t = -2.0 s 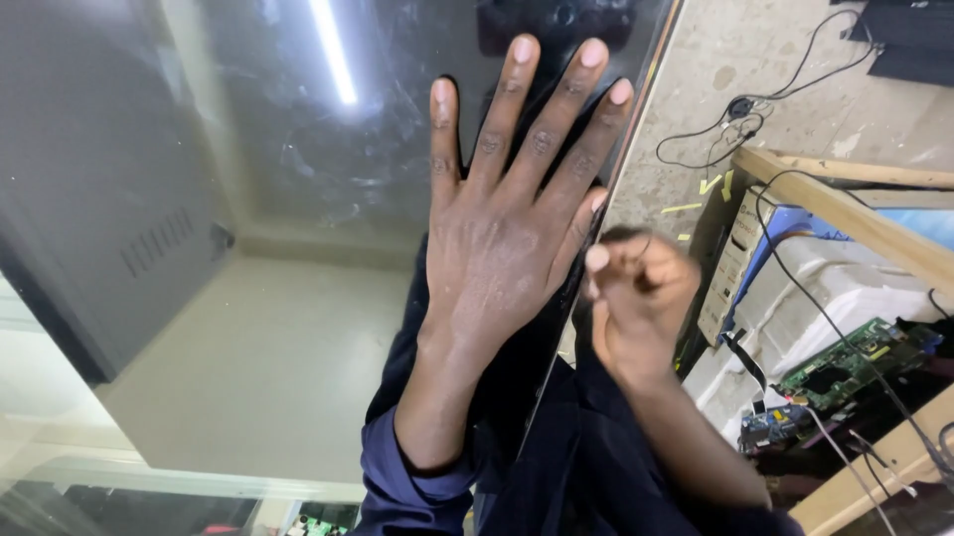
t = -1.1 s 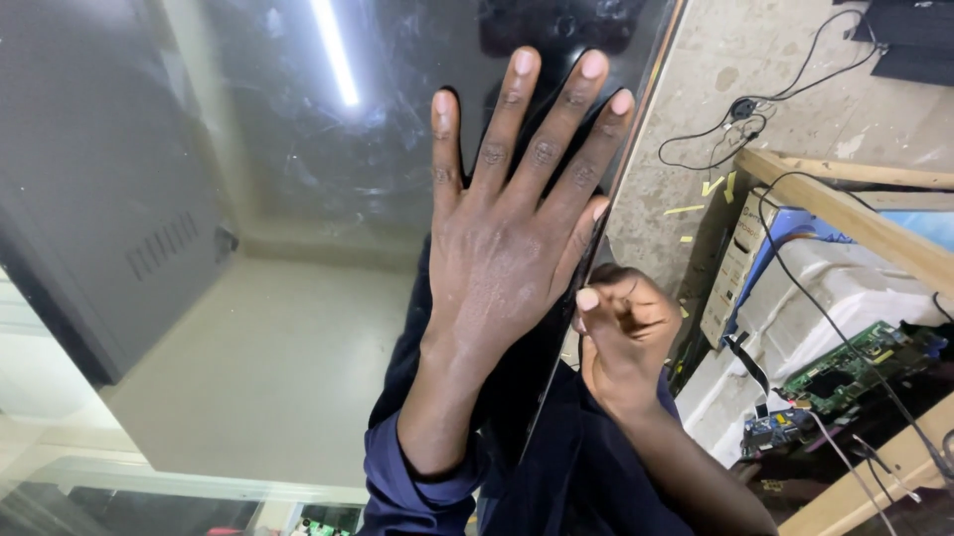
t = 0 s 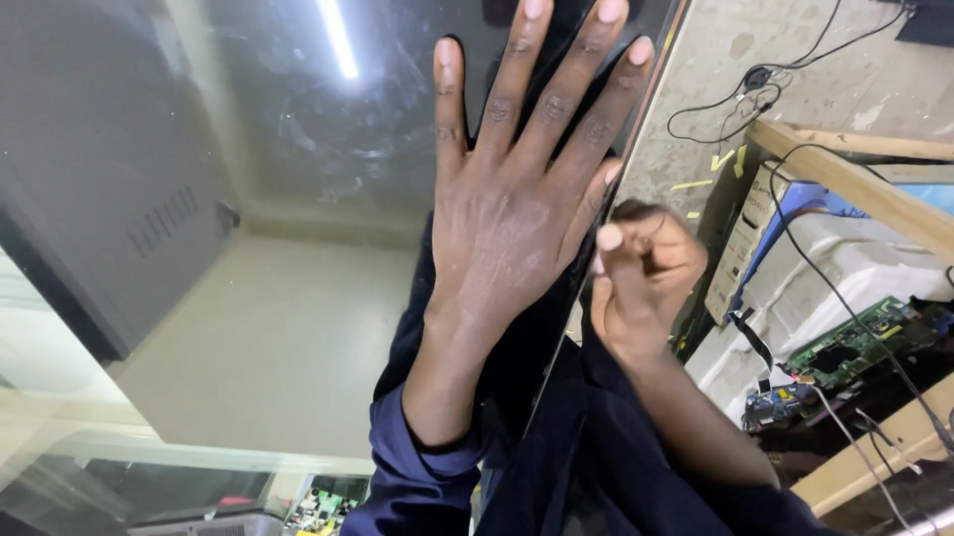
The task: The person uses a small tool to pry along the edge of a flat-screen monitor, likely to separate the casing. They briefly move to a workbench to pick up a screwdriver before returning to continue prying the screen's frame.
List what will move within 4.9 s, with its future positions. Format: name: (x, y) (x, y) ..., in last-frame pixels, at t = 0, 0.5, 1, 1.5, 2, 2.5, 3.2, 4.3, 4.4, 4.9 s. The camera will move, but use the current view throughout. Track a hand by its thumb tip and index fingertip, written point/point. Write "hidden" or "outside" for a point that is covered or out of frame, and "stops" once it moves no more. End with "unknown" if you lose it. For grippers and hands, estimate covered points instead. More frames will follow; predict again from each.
left hand: (618, 140)/(643, 46) (611, 142)/(641, 50) (614, 147)/(642, 49) (631, 150)/(637, 44) (625, 153)/(638, 49) (633, 152)/(639, 50) (632, 151)/(641, 51) (632, 154)/(640, 47) (625, 153)/(638, 49) (633, 152)/(638, 49)
right hand: (603, 231)/(609, 250) (610, 242)/(608, 257) (584, 278)/(588, 295) (621, 182)/(623, 206) (595, 250)/(601, 269) (608, 228)/(610, 244) (595, 253)/(599, 262) (611, 225)/(609, 245) (590, 261)/(598, 278) (610, 211)/(615, 223)

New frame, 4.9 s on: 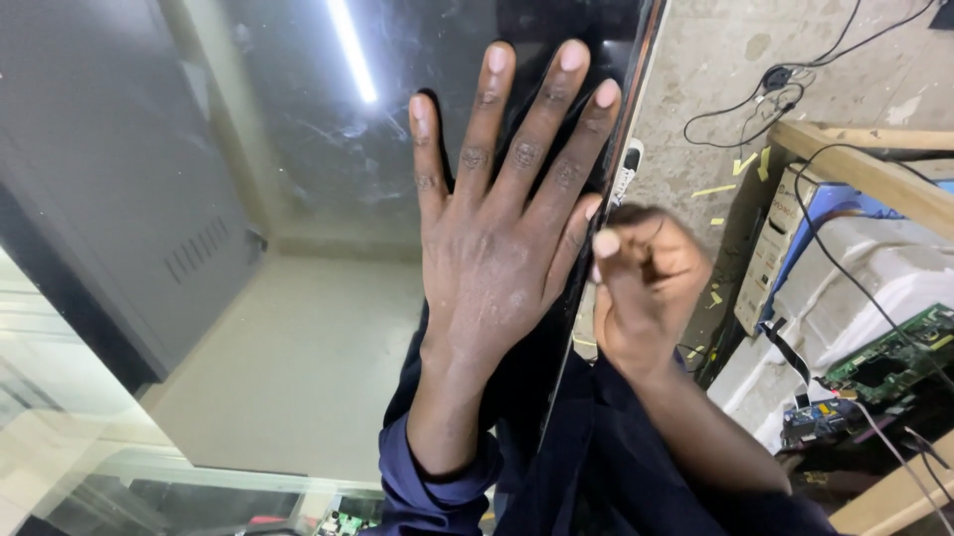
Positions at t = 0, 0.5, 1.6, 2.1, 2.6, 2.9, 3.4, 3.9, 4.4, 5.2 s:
small white swab-like tool: hidden hidden hidden hidden hidden (745, 406) outside outside outside outside
left hand: (608, 189)/(607, 89) (603, 190)/(606, 89) (602, 189)/(604, 89) (602, 187)/(604, 86) (611, 188)/(614, 86) (675, 255)/(656, 127) outside outside outside outside
right hand: (599, 239)/(604, 252) (583, 281)/(591, 292) (600, 244)/(602, 255) (581, 290)/(588, 302) (585, 300)/(589, 318) (750, 409)/(760, 419) outside outside outside outside

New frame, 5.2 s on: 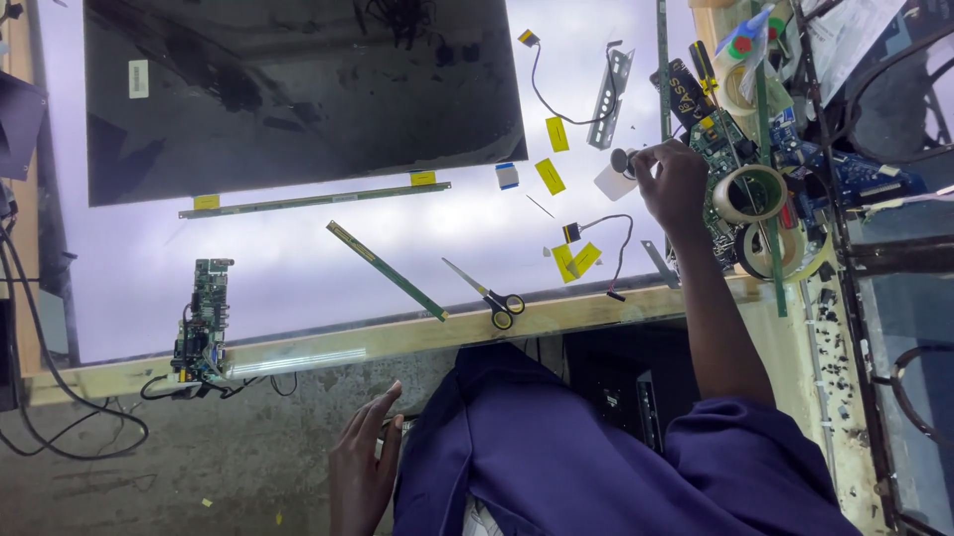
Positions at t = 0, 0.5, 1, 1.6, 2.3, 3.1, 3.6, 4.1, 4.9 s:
small white swab-like tool: (630, 170) (634, 161) (628, 159) (627, 161) (626, 163) (623, 159) (607, 146) (391, 355) outside
left hand: (398, 422)/(401, 387) (389, 426)/(391, 393) (385, 432)/(386, 397) (379, 439)/(381, 403) (373, 445)/(371, 409) (369, 448)/(368, 412) (345, 460)/(343, 426) outside outside
right hand: (633, 156)/(640, 159) (632, 164)/(635, 160) (633, 157)/(639, 161) (630, 160)/(635, 164) (629, 165)/(634, 167) (640, 156)/(637, 163) (623, 139)/(623, 144) (301, 416)/(302, 415) outside

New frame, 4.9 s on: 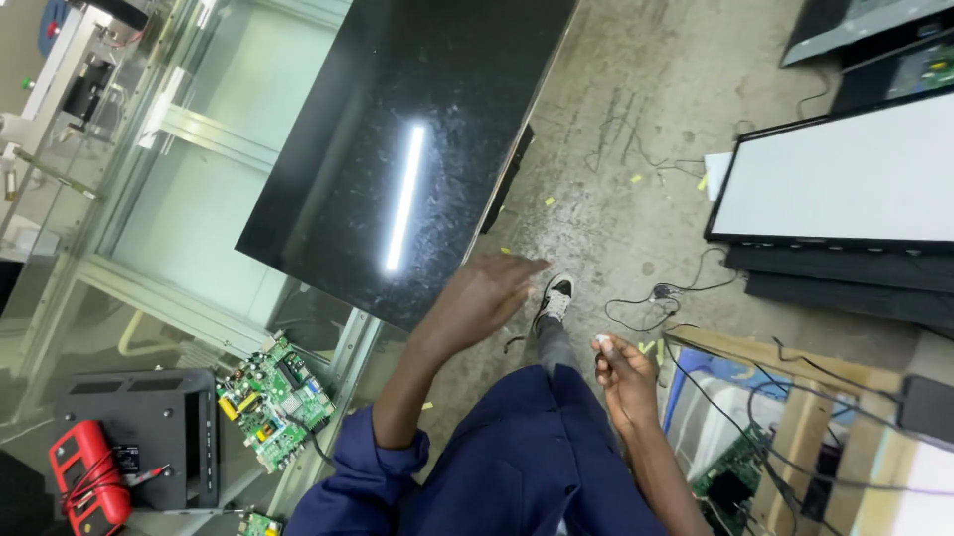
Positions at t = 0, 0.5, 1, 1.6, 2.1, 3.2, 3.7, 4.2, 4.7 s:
small white swab-like tool: (601, 339) (682, 105) (608, 174) (510, 174) (502, 186) (512, 161) (500, 169) (515, 151) (503, 169)
left hand: (531, 294)/(543, 270) (516, 68)/(522, 48) (506, 81)/(515, 63) (514, 91)/(521, 71) (515, 95)/(520, 72) (515, 92)/(523, 71) (513, 84)/(523, 71) stops
right hand: (604, 346)/(600, 336) (680, 104)/(674, 109) (610, 173)/(609, 181) (509, 172)/(509, 172) (503, 185)/(502, 189) (510, 164)/(512, 166) (503, 167)/(504, 169) (512, 154)/(513, 155) (504, 167)/(505, 170)

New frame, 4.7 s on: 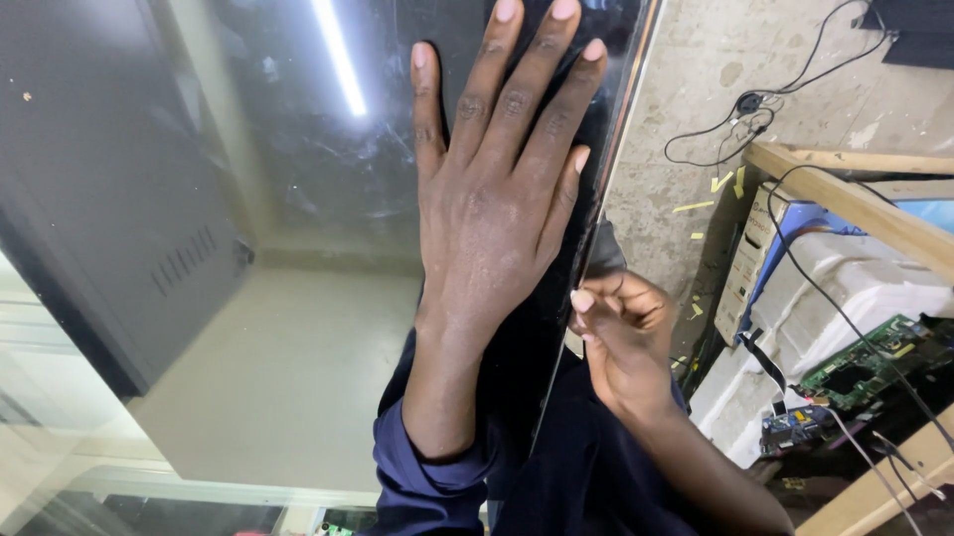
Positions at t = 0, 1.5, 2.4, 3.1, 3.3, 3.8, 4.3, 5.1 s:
small white swab-like tool: (575, 295) (593, 270) (585, 267) (591, 255) hidden hidden hidden hidden
right hand: (579, 293)/(579, 294) (602, 276)/(597, 260) (584, 270)/(584, 269) (584, 265)/(591, 273) (583, 258)/(593, 273) (579, 277)/(587, 292) (584, 262)/(592, 271) (576, 293)/(587, 311)

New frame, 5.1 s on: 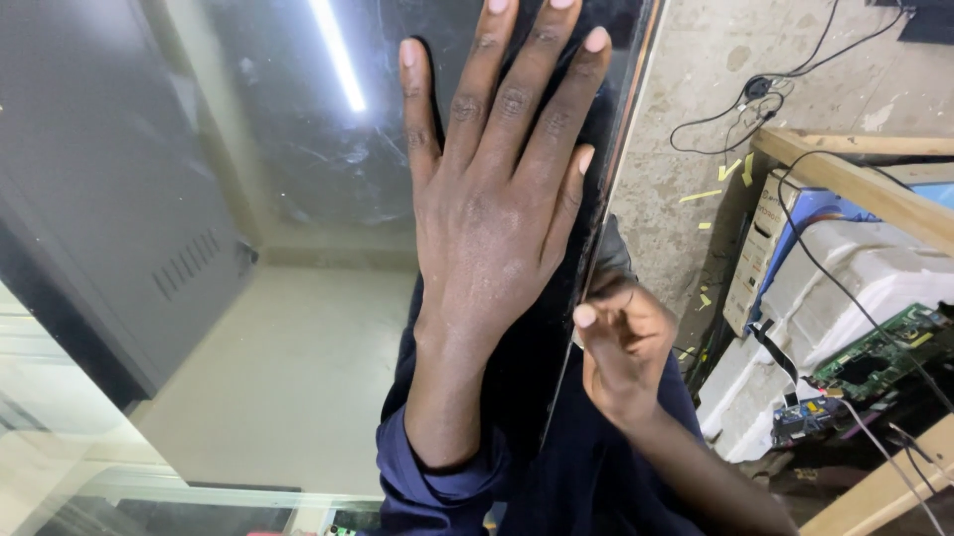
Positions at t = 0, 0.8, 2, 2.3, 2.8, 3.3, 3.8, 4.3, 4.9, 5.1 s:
small white swab-like tool: hidden hidden hidden hidden (594, 274) (594, 270) (594, 277) (585, 294) (598, 244) hidden
right hand: (580, 296)/(592, 314) (592, 262)/(603, 279) (591, 263)/(601, 281) (590, 265)/(601, 283) (599, 278)/(598, 264) (600, 272)/(594, 262) (600, 286)/(597, 268) (586, 287)/(591, 295) (593, 257)/(603, 265) (581, 284)/(593, 296)

